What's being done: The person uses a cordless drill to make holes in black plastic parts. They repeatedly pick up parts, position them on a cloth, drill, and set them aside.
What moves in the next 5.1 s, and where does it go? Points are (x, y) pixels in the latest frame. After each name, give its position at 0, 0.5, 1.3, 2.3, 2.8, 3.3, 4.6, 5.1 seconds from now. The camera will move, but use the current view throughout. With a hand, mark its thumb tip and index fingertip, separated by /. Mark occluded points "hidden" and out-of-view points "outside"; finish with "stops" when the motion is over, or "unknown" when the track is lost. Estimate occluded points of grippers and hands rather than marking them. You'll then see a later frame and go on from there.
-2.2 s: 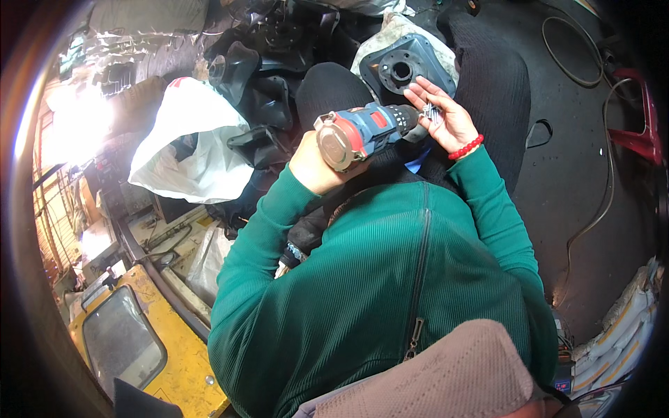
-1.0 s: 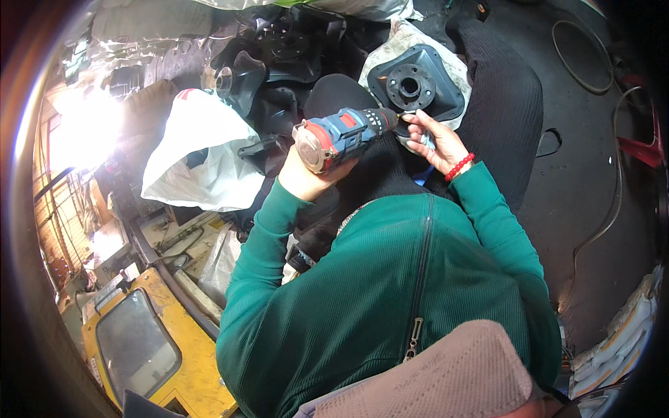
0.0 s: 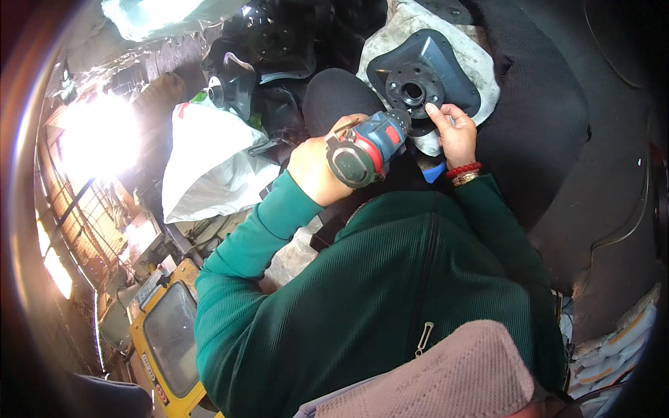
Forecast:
blue and red cordless drill: (368, 146) (367, 128) (368, 170) (366, 174) (364, 174) (364, 169) (357, 89) (393, 99)
black plastic housing: (422, 77) (418, 80) (418, 78) (418, 78) (418, 78) (418, 78) (421, 66) (427, 63)
left hand: (360, 170)/(362, 140) (365, 162)/(357, 137) (374, 210)/(369, 180) (373, 209)/(366, 173) (369, 210)/(365, 173) (367, 206)/(366, 171) (352, 117)/(355, 82) (376, 120)/(381, 68)
right hand: (429, 106)/(431, 116) (423, 101)/(429, 109) (447, 119)/(431, 101) (443, 113)/(431, 101) (441, 115)/(430, 102) (439, 113)/(425, 100) (424, 65)/(431, 81) (435, 67)/(438, 79)

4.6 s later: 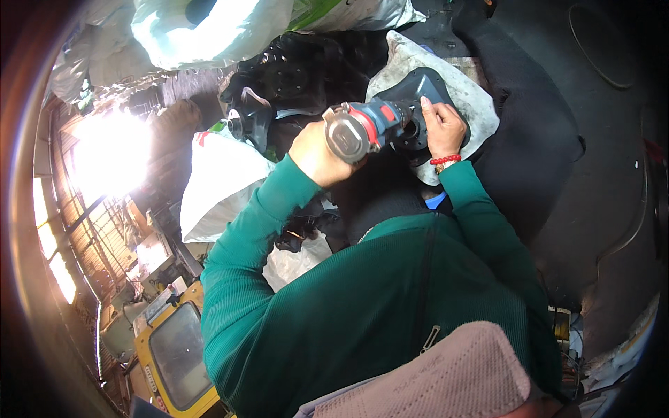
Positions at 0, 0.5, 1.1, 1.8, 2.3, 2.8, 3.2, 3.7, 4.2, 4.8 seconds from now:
blue and red cordless drill: (364, 126) (410, 140) (429, 161) (403, 196) stops
black plastic housing: (420, 102) (426, 99) (427, 107) (286, 187) (305, 187) stops
black plastic housing: hidden hidden hidden hidden hidden hidden hidden hidden (275, 241) (302, 209)
left hand: (359, 152)/(361, 121) (380, 154)/(384, 108) (386, 230)/(394, 199) (265, 192)/(272, 185) (242, 183)/(248, 178) (202, 151)/(207, 148) (200, 133)/(204, 132) (230, 179)/(233, 177) (243, 257)/(247, 248) (252, 226)/(256, 218)
right hand: (423, 101)/(430, 116) (433, 102)/(436, 113) (438, 85)/(444, 93) (324, 129)/(324, 135) (458, 108)/(440, 95) (606, 128)/(592, 109) (595, 127)/(585, 119) outside outside outside

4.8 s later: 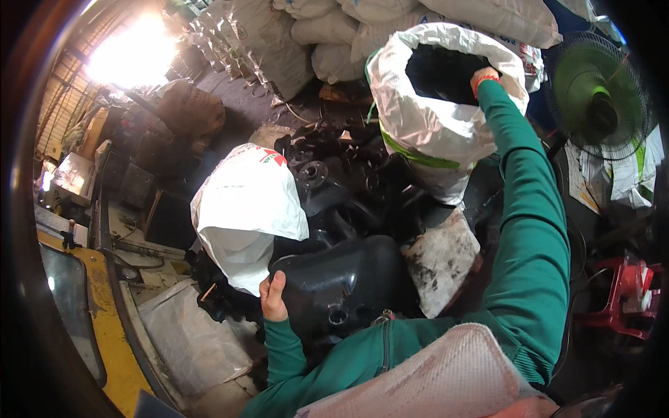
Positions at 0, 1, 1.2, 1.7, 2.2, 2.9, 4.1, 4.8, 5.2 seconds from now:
blue and red cordless drill: (363, 329) (363, 329) (363, 329) (367, 320) (361, 281) (366, 274) (377, 244) (375, 229) (371, 218)
black plastic housing: (340, 287) (450, 272) (448, 270) (453, 270) (458, 268) (458, 268) (449, 266) (453, 267) (455, 267)
left hand: (281, 268)/(289, 264) (445, 256)/(438, 244) (445, 269)/(437, 260) (364, 334)/(386, 315) (399, 327)/(412, 291) (413, 321)/(414, 303) (415, 282)/(417, 256) (419, 265)/(428, 245) (423, 263)/(422, 242)
right hand: (475, 90)/(478, 86) (470, 259)/(466, 265) (468, 259)/(467, 261) (485, 254)/(481, 254) (477, 289)/(473, 275) (466, 295)/(459, 294) (469, 269)/(464, 275) (464, 264)/(461, 271) (463, 264)/(459, 271)

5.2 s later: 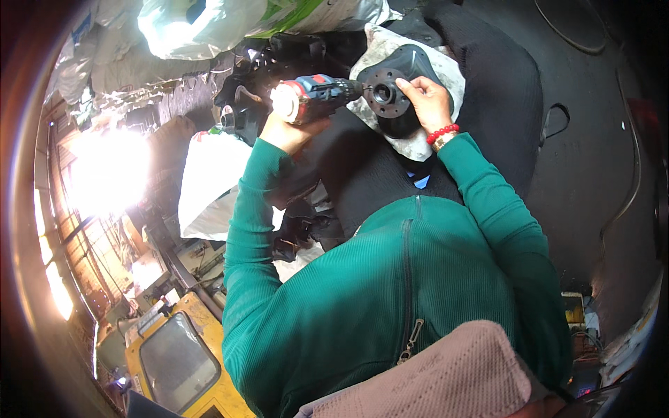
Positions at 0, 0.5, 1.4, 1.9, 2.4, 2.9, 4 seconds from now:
blue and red cordless drill: (314, 97) (327, 93) (342, 94) (373, 147) (355, 144) (350, 150) (376, 133)
left hand: (326, 123)/(316, 103) (326, 120)/(325, 94) (345, 129)/(334, 104) (370, 188)/(363, 157) (355, 184)/(349, 154) (351, 191)/(347, 160) (365, 146)/(365, 108)
right hand: (397, 83)/(405, 92) (405, 84)/(415, 92) (412, 78)/(419, 84) (438, 105)/(411, 98) (427, 111)/(407, 107) (421, 123)/(409, 118) (412, 106)/(420, 97)

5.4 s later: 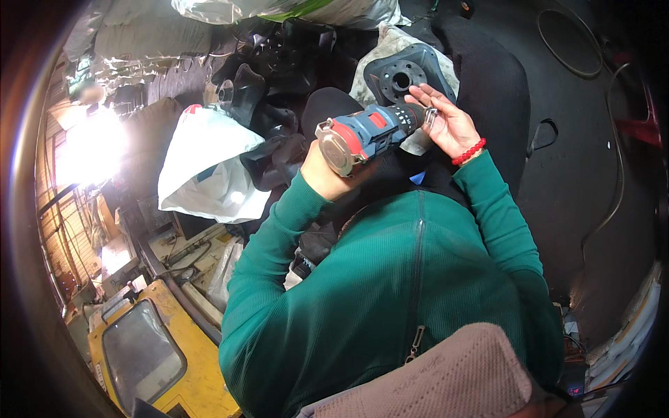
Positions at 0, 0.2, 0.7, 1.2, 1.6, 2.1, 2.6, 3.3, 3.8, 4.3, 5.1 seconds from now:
blue and red cordless drill: (366, 136) (364, 137) (368, 138) (360, 137) (355, 140) (362, 150) (337, 126) (353, 127) (358, 130) (354, 128) (372, 129)
handful of screws: (430, 119) (427, 117) (427, 112) (425, 111) (426, 114) (422, 120) (436, 114) hidden hidden (437, 105) (428, 109)
left hand: (372, 164)/(371, 136) (372, 162)/(371, 134) (373, 162)/(375, 128) (367, 161)/(366, 123) (362, 164)/(360, 125) (357, 170)/(361, 142) (344, 153)/(340, 126) (347, 140)/(341, 122) (356, 141)/(353, 117) (362, 150)/(365, 125) (377, 158)/(373, 109)
right hand: (434, 97)/(421, 87) (433, 94)/(418, 84) (432, 90)/(415, 81) (429, 91)/(417, 81) (422, 99)/(418, 82) (414, 101)/(412, 86) (437, 91)/(428, 84) (411, 77)/(414, 86) (412, 79)/(415, 87) (439, 86)/(429, 76) (426, 82)/(418, 77)

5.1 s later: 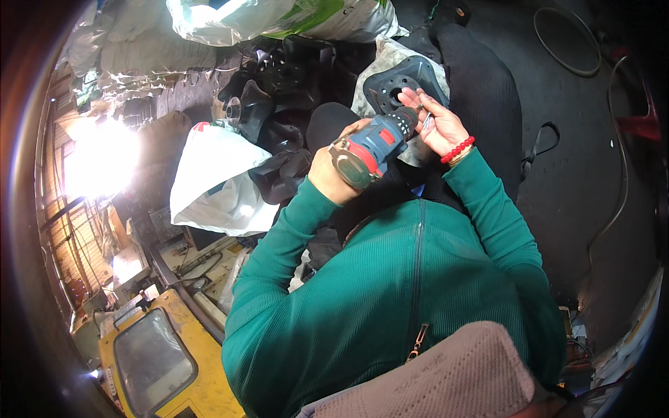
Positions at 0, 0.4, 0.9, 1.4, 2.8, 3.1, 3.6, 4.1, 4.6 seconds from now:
blue and red cordless drill: (371, 146) (353, 124) (353, 100) (365, 116) (317, 221) stops
black plastic housing: (402, 89) (404, 93) (411, 91) (410, 72) (222, 241) (252, 201) (233, 222) hidden hidden
round black plastic flange: (399, 95) (399, 98) (400, 96) (398, 82) (218, 237) (248, 194) (234, 225) hidden hidden
black plastic housing: hidden hidden hidden hidden hidden hidden hidden (248, 198) (258, 178)
left hand: (377, 174)/(370, 127) (364, 150)/(357, 114) (354, 120)/(355, 101) (360, 118)/(362, 95) (264, 178)/(273, 172) (281, 158)/(289, 165) (235, 174)/(236, 175) (230, 208)/(232, 206) (215, 201)/(224, 186)
right hand: (424, 96)/(415, 91) (434, 96)/(425, 97) (412, 81)/(417, 97) (413, 87)/(417, 102) (260, 178)/(260, 171) (184, 329)/(172, 323) (176, 158)/(171, 147) outside outside

